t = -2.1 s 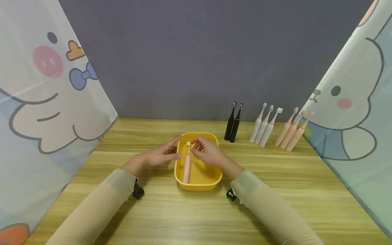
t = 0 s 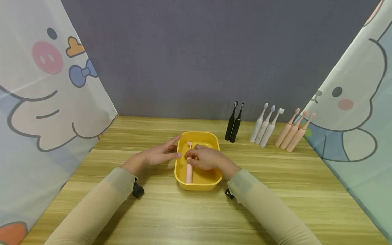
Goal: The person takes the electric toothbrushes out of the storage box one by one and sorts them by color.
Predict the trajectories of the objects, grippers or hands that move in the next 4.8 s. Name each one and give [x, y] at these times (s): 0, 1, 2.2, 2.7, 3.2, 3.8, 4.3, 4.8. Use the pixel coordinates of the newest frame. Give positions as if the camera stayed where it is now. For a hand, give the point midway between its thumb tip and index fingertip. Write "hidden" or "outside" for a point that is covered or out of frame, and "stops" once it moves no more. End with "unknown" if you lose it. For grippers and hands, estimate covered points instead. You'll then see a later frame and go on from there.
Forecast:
pink electric toothbrush: [189, 166] [191, 162] [196, 148] stops
right hand: [185, 162] [186, 154] [192, 142] [192, 141] [193, 141] [195, 139] [193, 142] [193, 145]

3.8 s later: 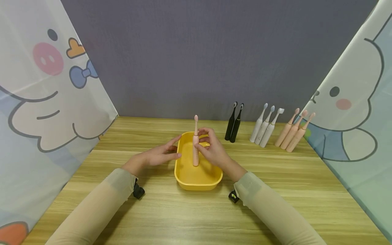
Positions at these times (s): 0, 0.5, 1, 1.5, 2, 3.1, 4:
pink electric toothbrush: [196, 145] [196, 146] [196, 147] [196, 147] [196, 145] [230, 133] [289, 137]
right hand: [195, 139] [193, 143] [193, 146] [192, 146] [192, 143] [231, 132] [294, 138]

